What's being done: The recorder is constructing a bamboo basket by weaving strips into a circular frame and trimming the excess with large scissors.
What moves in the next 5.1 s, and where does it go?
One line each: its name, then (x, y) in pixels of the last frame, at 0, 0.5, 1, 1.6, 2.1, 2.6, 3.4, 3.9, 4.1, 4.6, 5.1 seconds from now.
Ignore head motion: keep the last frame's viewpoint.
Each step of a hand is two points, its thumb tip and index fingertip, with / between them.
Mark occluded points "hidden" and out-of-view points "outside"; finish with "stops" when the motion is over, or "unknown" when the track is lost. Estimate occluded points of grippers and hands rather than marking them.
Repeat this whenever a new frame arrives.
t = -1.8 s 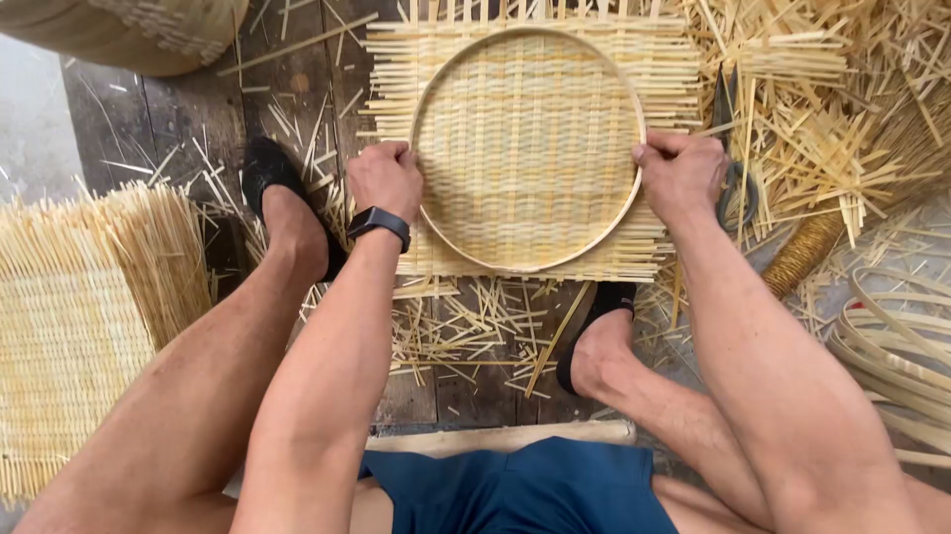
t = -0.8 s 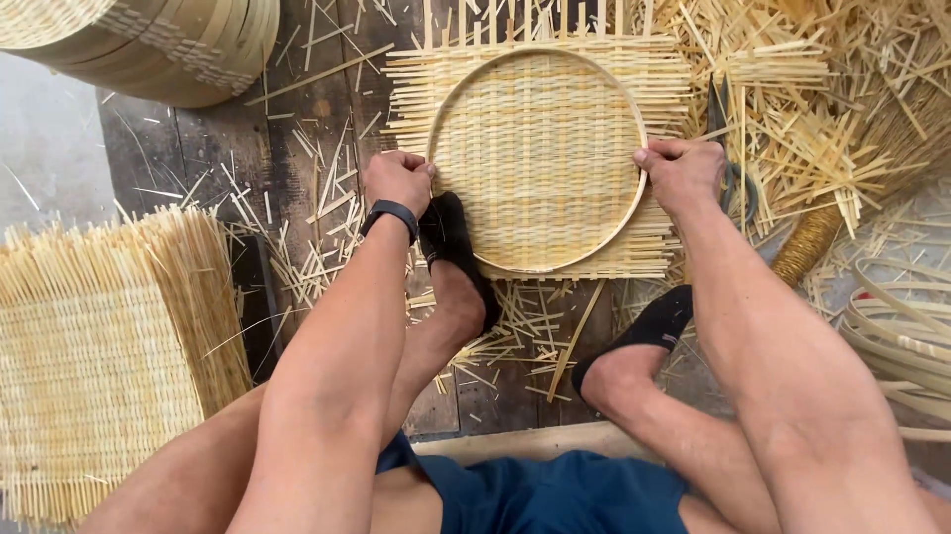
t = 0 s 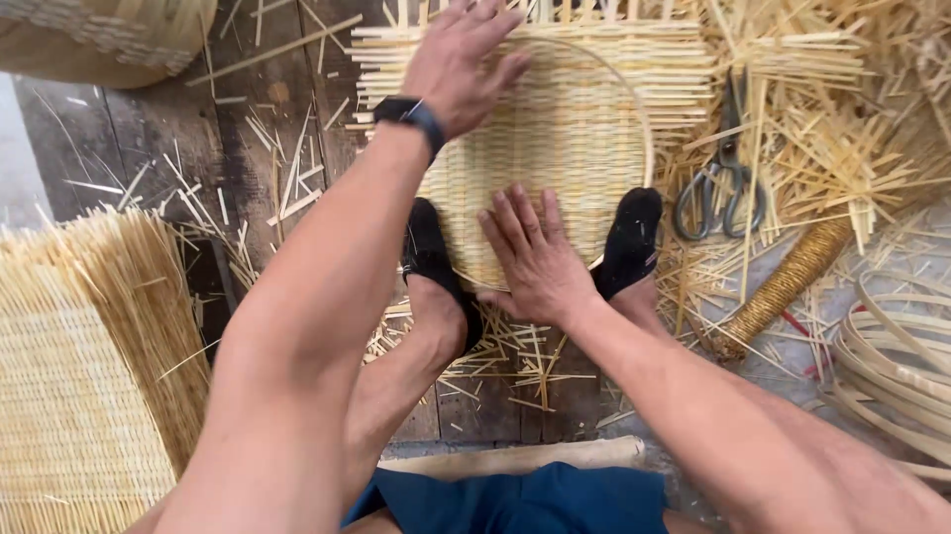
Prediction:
bamboo hoop: (535, 163) (540, 169) (531, 169) (524, 174) (528, 169) (528, 181) (517, 146) (530, 164) (563, 140) (525, 188) (501, 169)
woven bamboo mat: (535, 163) (539, 164) (532, 159) (526, 167) (530, 164) (522, 182) (517, 146) (530, 164) (565, 124) (525, 188) (501, 169)
round wooden mold: hidden hidden hidden hidden hidden hidden hidden hidden (555, 74) (531, 185) (506, 167)
large metal scissors: (725, 163) (725, 163) (725, 163) (725, 163) (725, 163) (725, 163) (725, 163) (725, 163) (725, 163) (720, 155) (691, 203)
left hand: (517, 52)/(509, 12) (525, 50)/(520, 27) (526, 26)/(516, 31) (533, 14)/(508, 47) (517, 15)/outside (416, 63)/(418, 119) (354, 141)/(344, 147) (407, 99)/(422, 114) (293, 96)/(346, 120) (484, 134)/(403, 125) (551, 199)/(446, 129)
right hand: (480, 316)/(488, 215) (465, 284)/(473, 220) (547, 38)/(550, 32) (605, 52)/(601, 110) outside (425, 46)/(500, 80) (810, 256)/(813, 230) (632, 159)/(640, 173) (812, 113)/(743, 121) (704, 194)/(719, 186) (684, 249)/(676, 235)

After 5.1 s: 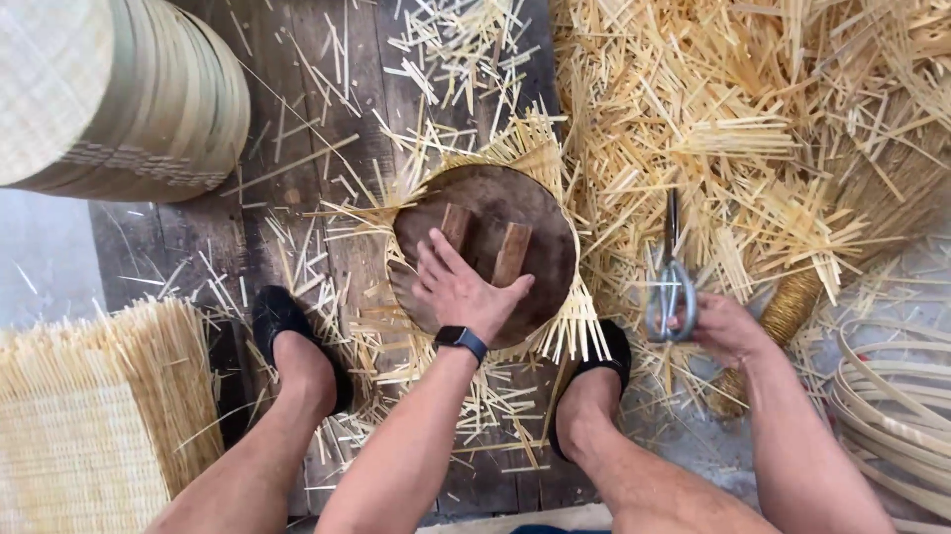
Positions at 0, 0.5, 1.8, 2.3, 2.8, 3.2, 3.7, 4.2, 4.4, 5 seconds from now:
bamboo hoop: (483, 257) (490, 269) (498, 278) (493, 286) (494, 291) (491, 289) (488, 289) (491, 295) stops
woven bamboo mat: (483, 257) (490, 269) (498, 278) (493, 286) (494, 291) (491, 289) (488, 289) (491, 295) stops
round wooden mold: (483, 257) (490, 269) (499, 278) (494, 287) (495, 292) (492, 290) (489, 289) (491, 296) stops
large metal scissors: (670, 274) (662, 302) (603, 236) (604, 236) (603, 244) (579, 225) (638, 259) (609, 256) (594, 244) (601, 250)
left hand: (526, 281)/(429, 229) (531, 299)/(451, 229) (514, 329)/(477, 226) (488, 347)/(497, 238) (473, 353)/(513, 252) (534, 251)/(431, 250) (546, 279)/(447, 243) (545, 313)/(475, 244) (547, 315)/(481, 243) (528, 337)/(507, 244)
right hand: (669, 319)/(664, 305) (641, 323)/(675, 322) (621, 248)/(647, 249) (628, 255)/(645, 248) (633, 259)/(645, 258) (610, 245)/(625, 224) (638, 280)/(676, 254) (640, 277)/(655, 264) (608, 264)/(646, 240) (619, 269)/(630, 243)

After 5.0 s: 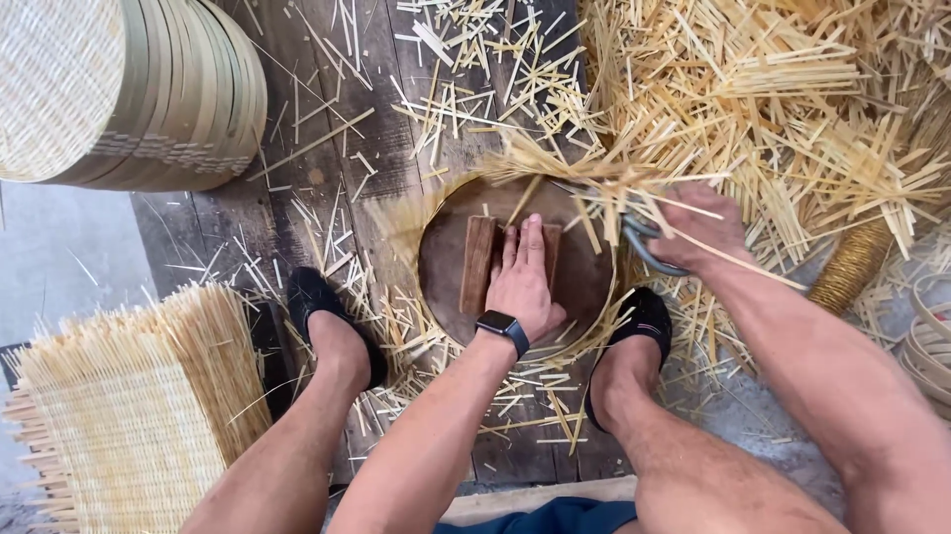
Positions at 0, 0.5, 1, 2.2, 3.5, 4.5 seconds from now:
large metal scissors: (632, 215) (638, 230) (661, 235) (618, 210) (632, 200) (720, 192)
left hand: (556, 309)/(530, 214) (534, 315)/(551, 230) (554, 323)/(559, 250) (551, 235)/(460, 236) (561, 295)/(501, 213) (587, 196)/(573, 186)
right hand: (652, 234)/(663, 205) (650, 226)/(672, 218) (668, 229)/(678, 230) (656, 209)/(669, 192) (669, 220)/(678, 217) (608, 251)/(616, 257)

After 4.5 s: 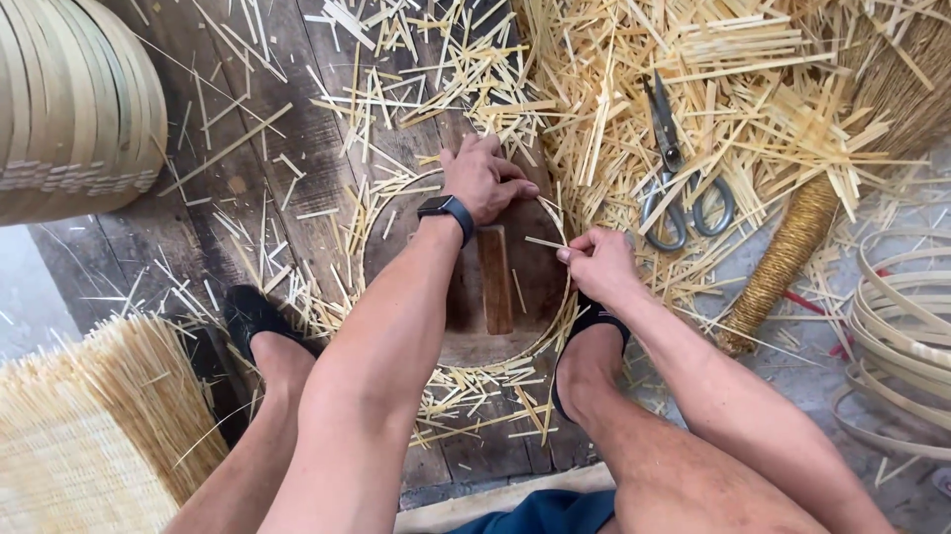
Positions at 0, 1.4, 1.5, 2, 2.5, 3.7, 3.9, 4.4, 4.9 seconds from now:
bamboo hoop: (467, 270) (488, 256) (484, 241) (480, 238) (458, 184) (402, 190) (322, 199) (436, 233) (485, 232)
woven bamboo mat: hidden hidden hidden hidden (441, 169) (402, 190) (322, 199) (436, 233) (485, 232)
round wooden mold: (467, 270) (484, 261) (480, 246) (477, 243) (459, 207) (551, 305) (553, 304) (450, 215) (450, 215)
left hand: (533, 197)/(519, 186) (390, 301)/(388, 304) (415, 320)/(406, 322) (459, 344)/(441, 345) (358, 324)/(327, 265) (264, 223)/(287, 201) (102, 216)/(166, 255) (273, 205)/(303, 235) (411, 224)/(372, 198)
right hand: (560, 251)/(569, 256) (574, 259)/(582, 254) (568, 278)/(577, 275) (566, 276)/(579, 279) (441, 234)/(456, 190) (614, 325)/(576, 283) (577, 316)/(548, 285) (595, 257)/(578, 244) (581, 286)/(566, 279)

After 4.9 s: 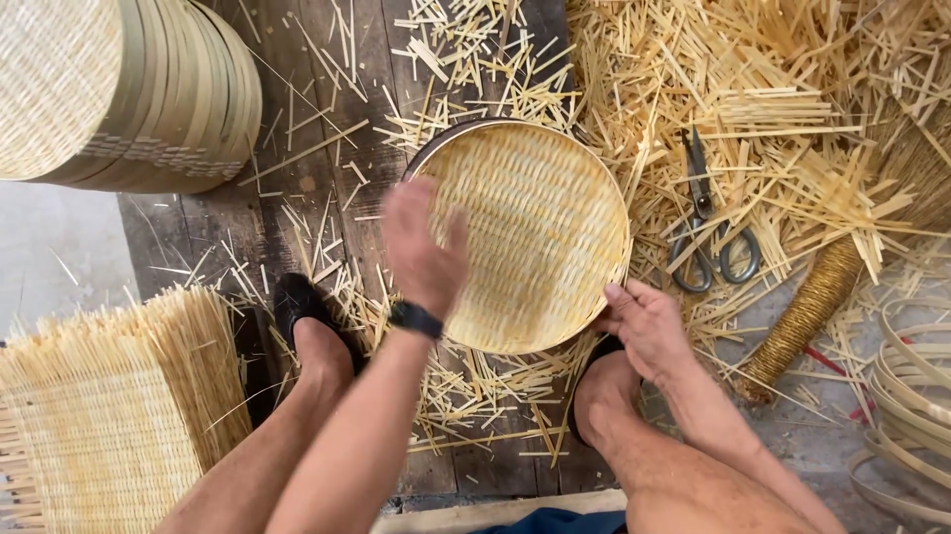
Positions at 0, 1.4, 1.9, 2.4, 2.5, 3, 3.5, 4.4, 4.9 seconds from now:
bamboo hoop: (517, 237) (32, 87) (49, 91) (60, 121) stops
woven bamboo mat: (517, 237) (32, 87) (49, 91) (60, 121) stops
woven bamboo mat: (97, 433) (97, 433) (97, 433) (80, 459) (70, 469) outside (502, 224) (502, 224) (507, 206)
left hand: (463, 206)/(433, 179) (44, 170)/(57, 161) (87, 176)/(54, 141) (199, 426)/(164, 438) (195, 424)/(172, 437) (242, 336)/(238, 321) (540, 364)/(548, 317) (399, 249)/(390, 244) (416, 238)/(394, 219)
right hand: (608, 287)/(593, 281) (613, 306)/(610, 302) (607, 306)/(605, 301) (592, 299)/(591, 295) (593, 297)/(591, 294) (587, 292)/(584, 289) (614, 230)/(603, 218) (598, 230)/(610, 209) outside

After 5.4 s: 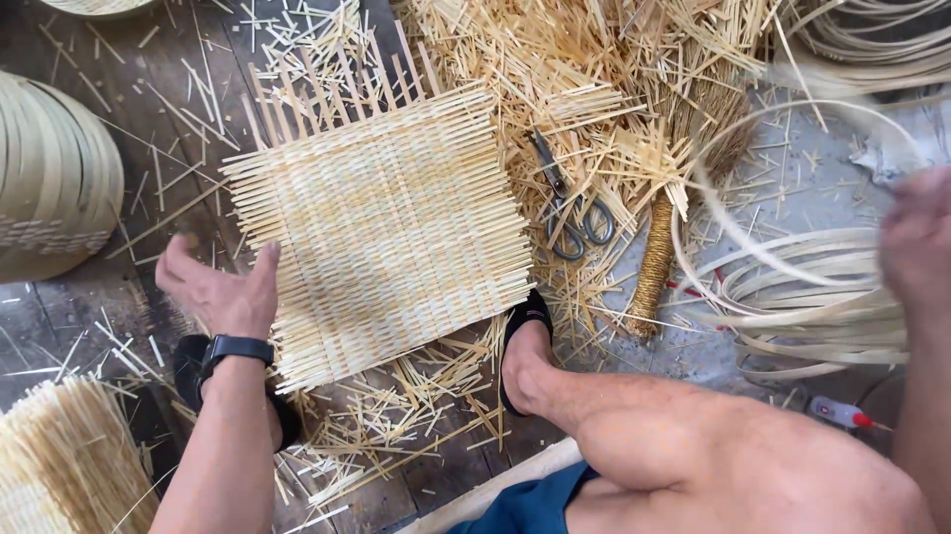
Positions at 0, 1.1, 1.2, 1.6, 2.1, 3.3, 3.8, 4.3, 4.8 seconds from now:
bamboo hoop: (810, 193) (507, 246) (488, 236) (460, 176) (397, 183) (386, 241) (386, 240) (386, 238) (381, 225)
bamboo hoop: (788, 223) (542, 200) (567, 209) (601, 213) stops
left hand: (273, 248)/(179, 241) (321, 224)/(342, 257) (295, 222)/(327, 251) (263, 245)/(302, 286) (386, 264)/(333, 222) (296, 279)/(285, 277) (296, 284)/(289, 279) (296, 280)/(291, 279) (331, 144)/(328, 139)
right hand: (903, 208)/(894, 210) (645, 94)/(672, 152) (632, 95)/(626, 158) (666, 83)/(647, 149) (506, 32)/(483, 93) (468, 204)/(472, 194) (472, 202)/(477, 197) (476, 202)/(481, 198) (379, 338)/(350, 292)

